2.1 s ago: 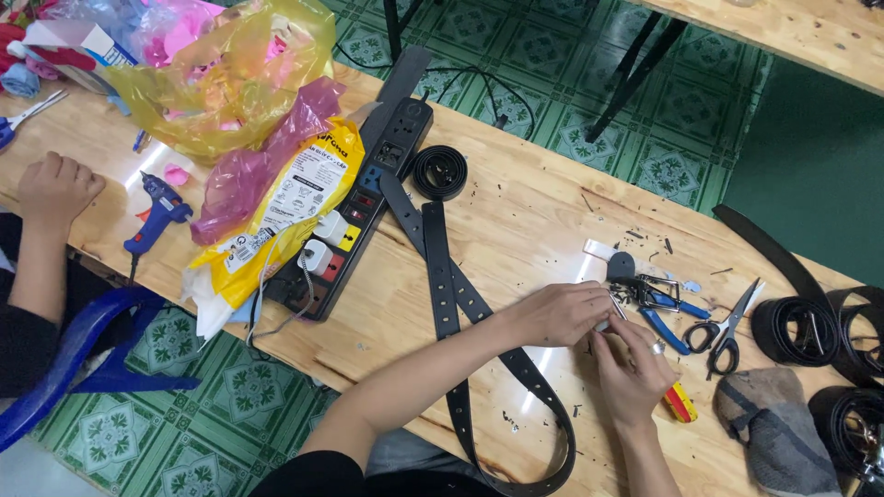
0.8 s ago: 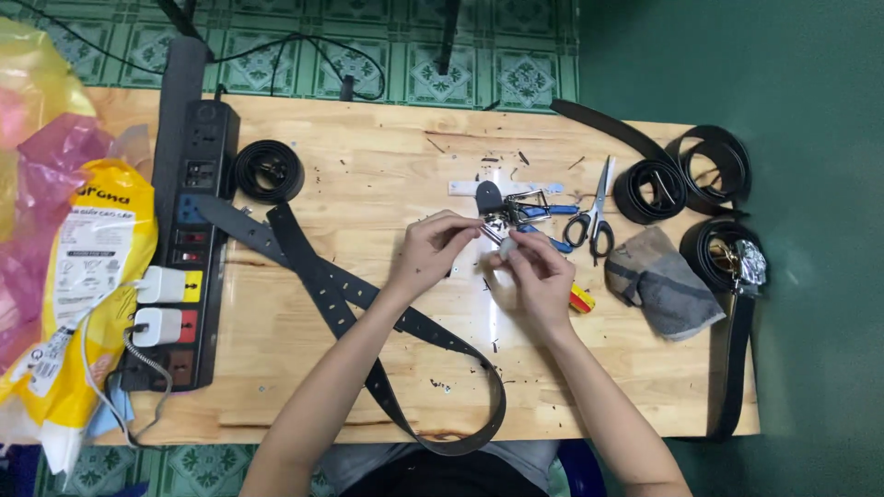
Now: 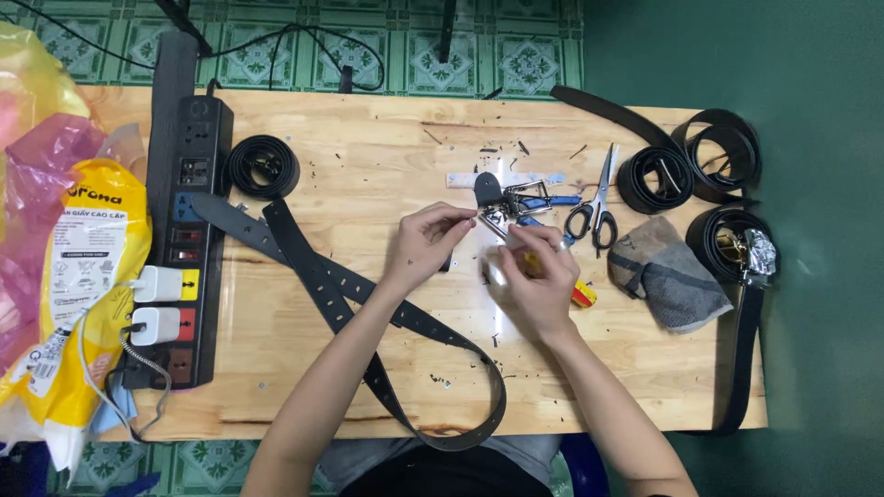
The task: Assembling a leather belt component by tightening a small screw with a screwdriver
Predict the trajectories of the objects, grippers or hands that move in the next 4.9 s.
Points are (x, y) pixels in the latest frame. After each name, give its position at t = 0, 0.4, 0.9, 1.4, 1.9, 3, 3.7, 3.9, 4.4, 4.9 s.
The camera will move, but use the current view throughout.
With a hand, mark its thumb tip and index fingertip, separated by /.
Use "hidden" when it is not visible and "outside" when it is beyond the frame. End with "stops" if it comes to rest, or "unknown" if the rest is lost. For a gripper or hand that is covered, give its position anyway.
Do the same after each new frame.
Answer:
small silver metal buckle piece: (497, 272) (501, 270) (505, 268) (494, 240) (487, 244) (487, 251) stops
red and yellow screwdriver: (536, 264) (542, 264) (541, 258) (562, 271) stops
left hand: (474, 224)/(478, 212) (471, 226)/(477, 213) (478, 231)/(482, 217) (487, 238)/(490, 227) (484, 234)/(485, 231) (480, 243)/(486, 244) (489, 254)/(486, 254) (490, 256)/(487, 250) (486, 255)/(481, 242) (486, 253)/(488, 231)
right hand: (502, 246)/(510, 224) (545, 223)/(542, 211) (503, 250)/(506, 224) (489, 257)/(499, 229) (483, 260)/(495, 241) (486, 258)/(493, 245) (487, 256)/(490, 247) (486, 258)/(490, 249) (483, 267)/(489, 241) (482, 267)/(491, 239)

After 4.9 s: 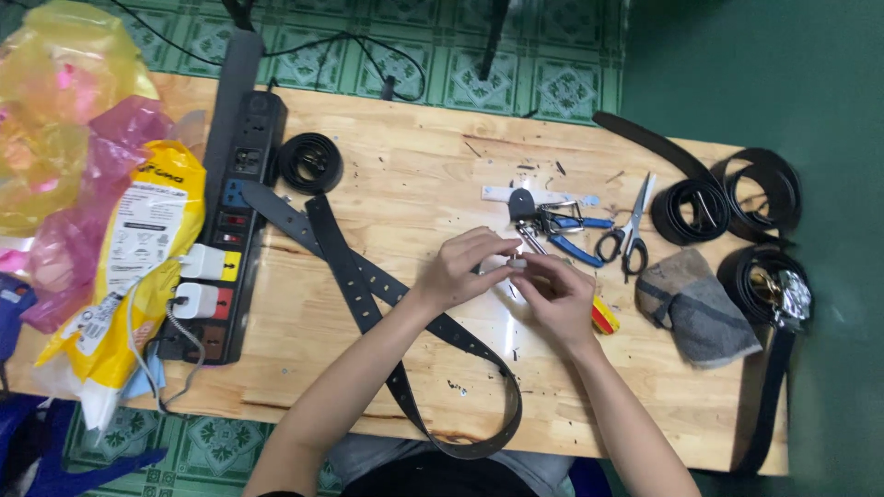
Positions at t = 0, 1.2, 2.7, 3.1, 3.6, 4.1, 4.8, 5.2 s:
small silver metal buckle piece: (517, 264) (519, 276) (535, 265) (534, 264) (532, 262) (531, 256) (526, 258) (536, 269)
left hand: (519, 264)/(523, 243) (520, 269)/(537, 260) (528, 263)/(532, 257) (527, 264)/(531, 259) (526, 260)/(532, 256) (521, 250)/(531, 242) (529, 261)/(529, 245) (533, 273)/(538, 263)
right hand: (511, 279)/(523, 252) (515, 279)/(523, 277) (524, 270)/(524, 261) (523, 268)/(519, 262) (520, 267)/(515, 258) (514, 266)/(518, 251) (531, 260)/(526, 248) (523, 275)/(525, 254)

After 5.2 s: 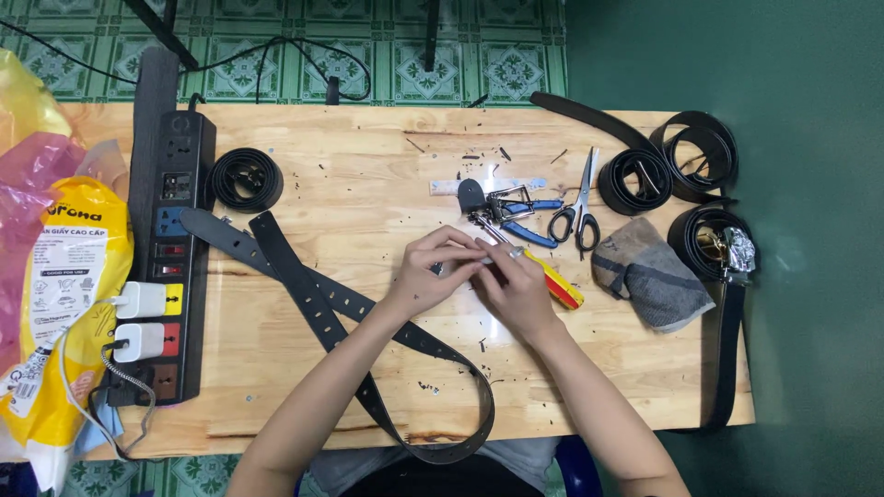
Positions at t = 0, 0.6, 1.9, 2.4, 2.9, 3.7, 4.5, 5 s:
left hand: (482, 264)/(485, 253) (483, 264)/(484, 251) (489, 290)/(494, 251) (489, 288)/(494, 252) (491, 285)/(492, 241) (491, 292)/(492, 236) (490, 286)/(497, 247) (491, 282)/(497, 235)
right hand: (477, 266)/(476, 245) (475, 270)/(475, 260) (469, 269)/(464, 273) (471, 268)/(466, 276) (464, 262)/(459, 267) (465, 267)/(460, 250) (465, 271)/(460, 261) (467, 267)/(462, 259)

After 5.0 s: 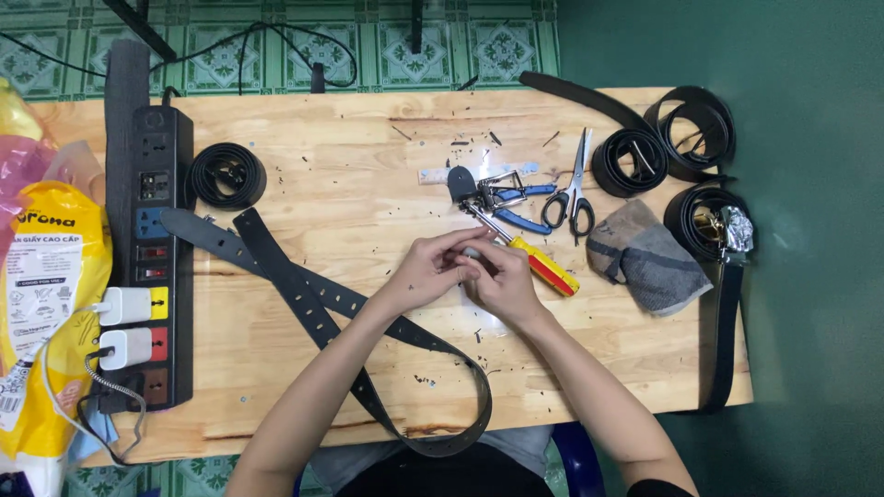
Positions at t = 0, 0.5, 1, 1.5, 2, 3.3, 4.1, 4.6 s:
small silver metal buckle piece: (471, 253) (469, 252) (473, 250) (482, 243) (469, 233) (465, 252) (460, 248) (457, 250)
left hand: (483, 272)/(488, 224) (481, 270)/(484, 235) (482, 265)/(483, 232) (474, 250)/(478, 231) (470, 244)/(465, 221) (446, 244)/(454, 243) (456, 249)/(445, 252) (453, 249)/(440, 255)
right hand: (458, 258)/(452, 249) (460, 256)/(452, 249) (458, 255)/(450, 245) (465, 251)/(474, 220) (472, 249)/(468, 212) (470, 251)/(457, 239) stops

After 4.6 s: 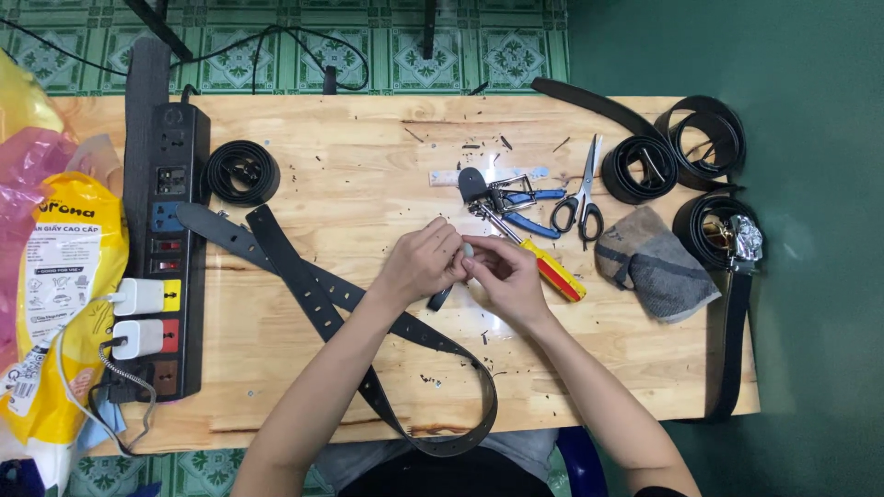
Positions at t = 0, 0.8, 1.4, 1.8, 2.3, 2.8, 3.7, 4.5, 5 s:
small silver metal buckle piece: (468, 251) (472, 244) (480, 241) (480, 240) (482, 241) (490, 243) (485, 238) stops
left hand: (464, 250)/(451, 256) (465, 245)/(460, 244) (469, 238)/(480, 230) (470, 233)/(478, 229) (462, 230)/(469, 226) (454, 224)/(462, 218) (463, 233)/(458, 218) (480, 246)/(466, 235) (481, 247)/(469, 240)
right hand: (467, 261)/(465, 237) (472, 254)/(472, 228) (475, 254)/(478, 228) (478, 251)/(478, 228) (485, 245)/(481, 223) (488, 245)/(484, 230) (483, 248)/(484, 225) (473, 259)/(486, 240) (473, 256)/(484, 236)

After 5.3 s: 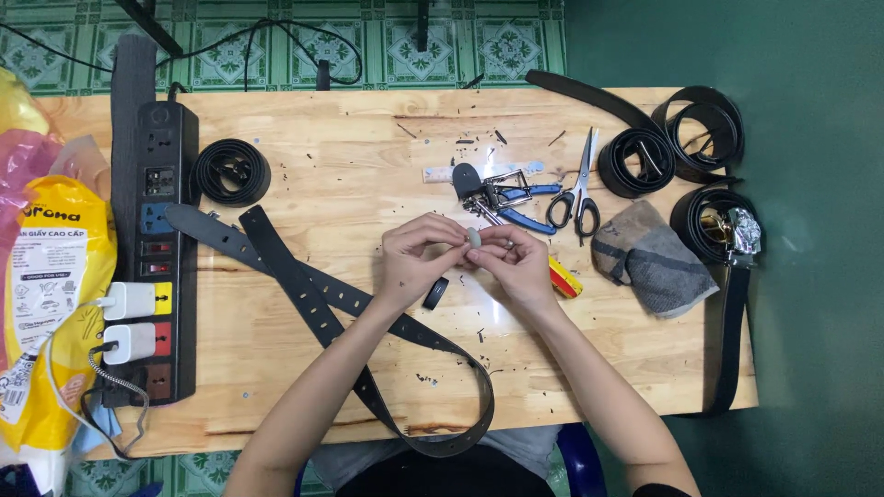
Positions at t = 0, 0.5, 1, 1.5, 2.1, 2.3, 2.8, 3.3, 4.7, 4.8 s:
left hand: (473, 244)/(465, 241) (468, 241)/(465, 240) (468, 240)/(465, 242) (468, 239)/(468, 235) (464, 240)/(468, 245) (466, 242)/(471, 241) (471, 244)/(476, 242) (472, 249)/(475, 241) (471, 249)/(475, 227) (469, 249)/(480, 227)

